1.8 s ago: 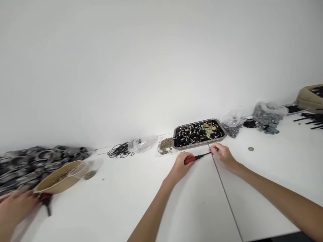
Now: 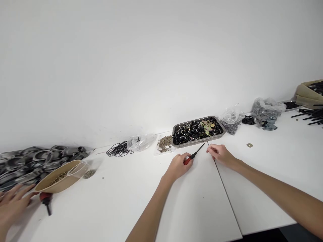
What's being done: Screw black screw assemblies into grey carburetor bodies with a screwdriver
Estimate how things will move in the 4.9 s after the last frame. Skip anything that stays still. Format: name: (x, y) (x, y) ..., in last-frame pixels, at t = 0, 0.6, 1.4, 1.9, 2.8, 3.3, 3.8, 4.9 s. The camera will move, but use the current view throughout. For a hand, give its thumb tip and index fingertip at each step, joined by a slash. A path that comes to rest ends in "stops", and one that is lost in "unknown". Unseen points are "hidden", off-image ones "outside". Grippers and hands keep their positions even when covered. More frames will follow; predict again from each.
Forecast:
red-handled screwdriver: (192, 157) (192, 155) (192, 155) (192, 155) (195, 160) (190, 151) (148, 142) (108, 190)
left hand: (191, 160)/(192, 158) (191, 158)/(192, 157) (192, 158)/(192, 157) (191, 158)/(192, 157) (194, 162)/(191, 163) (190, 153)/(189, 156) (150, 141)/(153, 146) (106, 194)/(108, 194)
right hand: (208, 149)/(209, 155) (215, 132)/(214, 132) (216, 133)/(215, 133) (214, 132)/(213, 129) (208, 132)/(216, 130) (206, 129)/(217, 129) (207, 129)/(216, 131) unknown

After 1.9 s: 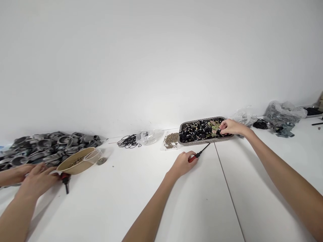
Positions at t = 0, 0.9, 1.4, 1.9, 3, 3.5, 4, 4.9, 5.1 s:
red-handled screwdriver: (197, 155) (200, 160) (196, 150) (156, 138) (116, 179) (105, 184) (98, 188) (80, 198) (87, 184)
left hand: (197, 158)/(197, 157) (199, 162)/(196, 163) (196, 153)/(194, 156) (158, 137)/(160, 142) (114, 182)/(116, 182) (107, 185)/(109, 186) (101, 188)/(99, 191) (82, 196)/(85, 201) (90, 183)/(94, 188)
right hand: (222, 133)/(221, 130) (216, 133)/(224, 132) (214, 130)/(226, 131) (215, 130)/(223, 133) unknown

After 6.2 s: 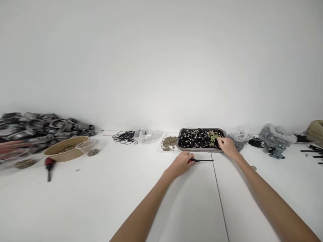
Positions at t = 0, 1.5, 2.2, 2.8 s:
right hand: (218, 139)/(220, 147) (218, 140)/(221, 145) (216, 142)/(217, 141) (216, 141)/(217, 142)

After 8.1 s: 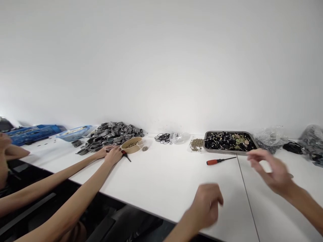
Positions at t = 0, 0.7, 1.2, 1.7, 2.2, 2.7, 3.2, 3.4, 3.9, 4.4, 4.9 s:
red-handled screwdriver: (219, 161) (219, 161) (218, 157) (212, 152) (207, 148) (200, 144) (200, 145) (204, 145) (207, 149) (202, 145) (192, 148)
left hand: (214, 187)/(218, 194) (215, 164)/(216, 162) (215, 154)/(213, 155) (207, 149)/(207, 149) (201, 148)/(202, 146) (193, 144)/(194, 143) (194, 145)/(194, 143) (199, 145)/(199, 144) (208, 154)/(207, 150) (204, 147)/(202, 146) (190, 149)/(190, 150)
right hand: (253, 172)/(248, 165) (239, 167)/(238, 174) (240, 167)/(240, 176) (240, 167)/(239, 175) (240, 168)/(239, 175) (240, 168)/(240, 176) (240, 168)/(240, 176) (240, 169)/(241, 177) stops

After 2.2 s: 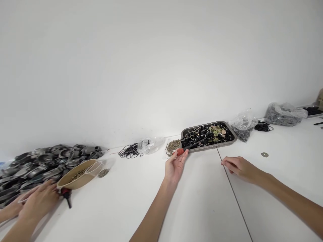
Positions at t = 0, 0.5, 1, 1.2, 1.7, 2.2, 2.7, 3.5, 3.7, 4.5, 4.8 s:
red-handled screwdriver: (185, 149) (176, 146) (177, 147) (181, 146) (185, 150) (178, 147) (168, 154) (169, 152) (171, 153) (170, 143) (178, 157)
left hand: (178, 151)/(179, 148) (168, 148)/(169, 146) (170, 149)/(170, 147) (175, 148)/(175, 146) (187, 155)/(185, 151) (181, 149)/(180, 148) (166, 155)/(167, 155) (168, 154)/(168, 157) (171, 153)/(171, 158) (171, 145)/(171, 149) (181, 151)/(181, 160)

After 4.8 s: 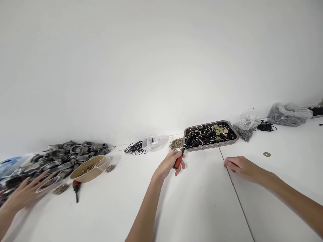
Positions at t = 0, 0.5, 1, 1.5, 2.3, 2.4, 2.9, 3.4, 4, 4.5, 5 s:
red-handled screwdriver: (181, 155) (175, 152) (175, 151) (175, 152) (174, 150) (174, 148) (176, 150) (179, 152) (182, 153) (182, 153) (179, 153)
left hand: (184, 149)/(184, 158) (175, 153)/(173, 159) (174, 153)/(176, 156) (175, 153)/(177, 155) (176, 151)/(174, 152) (176, 150)/(173, 153) (179, 151)/(177, 152) (180, 154)/(180, 154) (183, 156)/(183, 155) (184, 154)/(183, 155) (182, 151)/(181, 156)
right hand: (225, 161)/(228, 171) (226, 161)/(228, 171) (226, 161)/(228, 171) (226, 161)/(228, 171) (209, 147)/(206, 148) (200, 142)/(197, 142) (194, 140)/(191, 140) (199, 137)/(196, 134) (201, 138)/(198, 135) (197, 137)/(195, 137) (209, 132)/(208, 131)

